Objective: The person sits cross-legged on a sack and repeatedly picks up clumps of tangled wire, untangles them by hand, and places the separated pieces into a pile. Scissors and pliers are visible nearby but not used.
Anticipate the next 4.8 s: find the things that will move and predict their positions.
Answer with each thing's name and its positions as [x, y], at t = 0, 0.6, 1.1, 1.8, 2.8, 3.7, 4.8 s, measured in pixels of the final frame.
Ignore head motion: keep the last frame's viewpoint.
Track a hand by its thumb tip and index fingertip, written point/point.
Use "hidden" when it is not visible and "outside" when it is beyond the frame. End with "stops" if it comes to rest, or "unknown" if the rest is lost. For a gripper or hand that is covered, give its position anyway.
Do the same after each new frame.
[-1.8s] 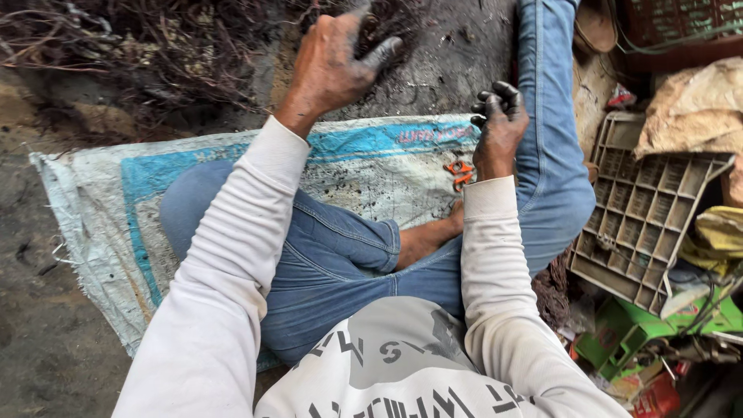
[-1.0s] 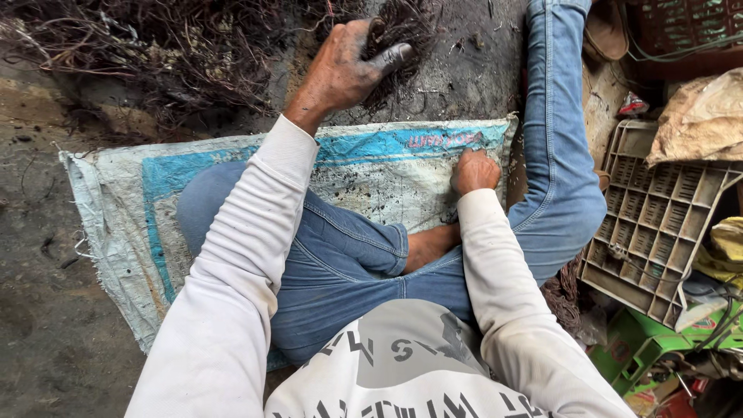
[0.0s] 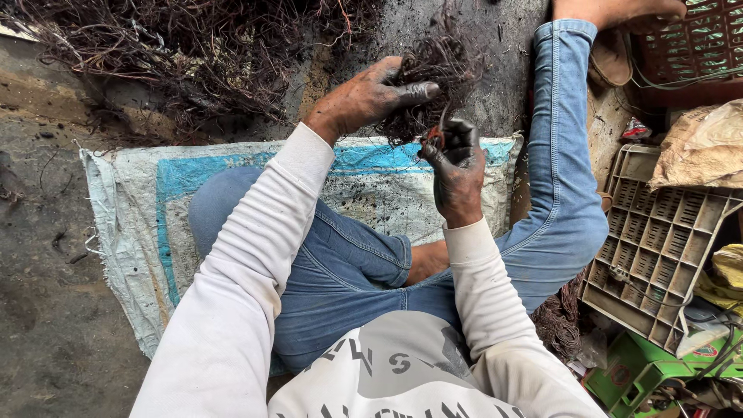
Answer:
orange-handled scissors: [438, 132] [431, 162] [470, 170] [457, 145] [468, 157] [435, 196] [435, 192]
clump of tangled dark wire: [432, 79] [447, 101] [441, 83] [446, 91] [441, 103] [410, 56] [418, 30]
left hand: [429, 96]/[424, 80] [446, 113]/[441, 109] [442, 100]/[437, 85] [445, 116]/[443, 87] [427, 119]/[429, 100] [412, 64]/[402, 63] [422, 59]/[409, 53]
right hand: [430, 148]/[446, 127] [436, 159]/[423, 138] [464, 186]/[462, 154] [438, 164]/[452, 135] [447, 170]/[462, 146] [436, 202]/[441, 191] [634, 21]/[632, 18]

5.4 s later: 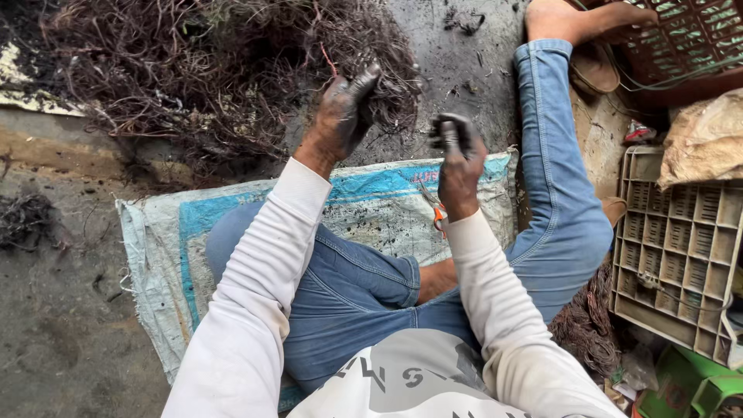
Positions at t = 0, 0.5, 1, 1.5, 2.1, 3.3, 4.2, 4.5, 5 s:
clump of tangled dark wire: [378, 72] [376, 60] [384, 64] [384, 67] [394, 67] [392, 66] [391, 69] [374, 69] [373, 67]
left hand: [364, 79]/[371, 75] [379, 109]/[399, 92] [390, 105]/[379, 80] [371, 102]/[403, 84] [399, 110]/[396, 78] [406, 110]/[403, 78] [394, 101]/[382, 67] [375, 87]/[364, 68] [373, 86]/[372, 82]
right hand: [446, 124]/[440, 117] [410, 95]/[414, 86] [415, 93]/[420, 84] [406, 98]/[410, 95] [407, 96]/[410, 94] [407, 97]/[407, 97] [402, 98]/[404, 98] [424, 110]/[423, 112] [445, 120]/[445, 106]

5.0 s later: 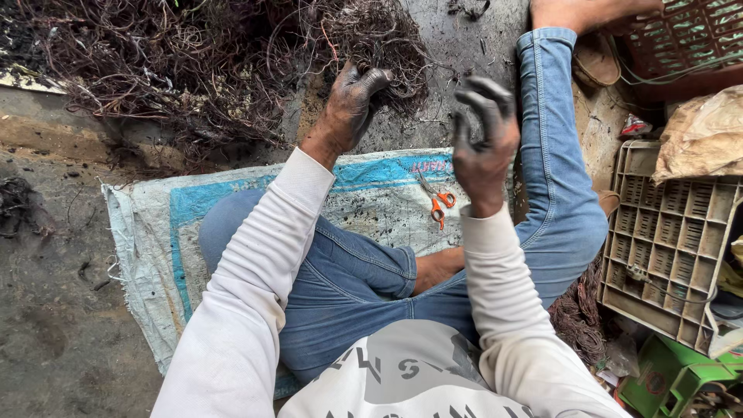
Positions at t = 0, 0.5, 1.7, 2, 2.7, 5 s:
clump of tangled dark wire: [383, 56] [395, 64] [386, 58] [391, 59] [490, 56] hidden
left hand: [382, 76]/[381, 71] [390, 98]/[372, 62] [370, 96]/[401, 88] [388, 109]/[401, 103] [416, 137]/[429, 62] unknown
right hand: [457, 118]/[459, 103] [430, 86]/[438, 79] [457, 119]/[489, 81] [494, 124]/[539, 93] [491, 68]/[518, 43] [480, 112]/[482, 106]

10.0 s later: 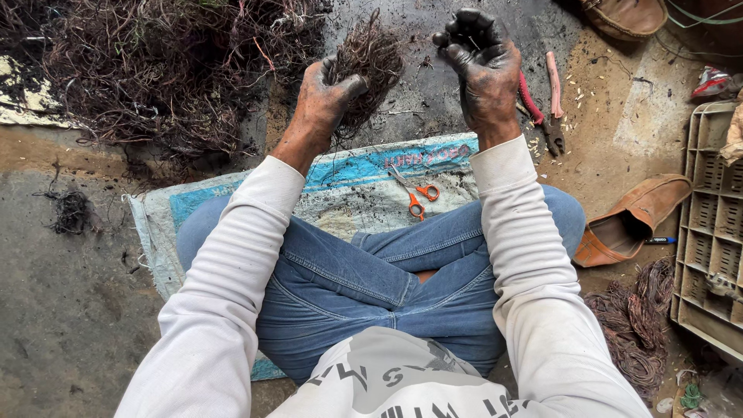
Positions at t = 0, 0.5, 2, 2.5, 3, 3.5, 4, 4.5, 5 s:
clump of tangled dark wire: [367, 67] [368, 67] [381, 75] [388, 78] [391, 82] [387, 84] [385, 87] stops
left hand: [364, 83]/[364, 68] [364, 81]/[355, 60] [373, 92]/[349, 64] [377, 94]/[356, 68] [379, 97]/[356, 70] [374, 98]/[353, 70] [375, 99]/[352, 70] [379, 103]/[355, 73] [372, 105]/[349, 76]
right hand: [448, 49]/[459, 18] [460, 41]/[463, 27] [432, 53]/[430, 50] [437, 50]/[433, 49] [444, 57]/[438, 55] [446, 55]/[438, 57] [443, 64]/[442, 54] [470, 55]/[472, 37] [494, 45]/[500, 34]

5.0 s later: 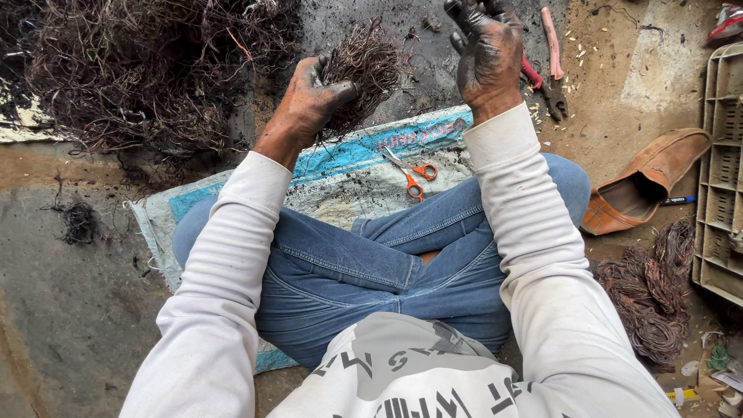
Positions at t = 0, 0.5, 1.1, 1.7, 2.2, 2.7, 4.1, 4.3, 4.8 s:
clump of tangled dark wire: [362, 70] [308, 64] [316, 51] [368, 64] [347, 83] [345, 78] [350, 74] [351, 74] [371, 82]
left hand: [353, 88]/[327, 59] [306, 79]/[307, 57] [301, 71]/[300, 49] [354, 88]/[360, 69] [348, 82]/[351, 64] [355, 93]/[325, 52] [359, 98]/[335, 51] [343, 82]/[337, 45] [378, 105]/[347, 48]
right hand: [474, 9]/outside outside [472, 11]/[468, 3] [458, 26]/[410, 31] [340, 136]/[343, 43] [341, 174]/[368, 46] [381, 73]/[383, 69] [382, 73]/[381, 65] [374, 81]/[392, 30]

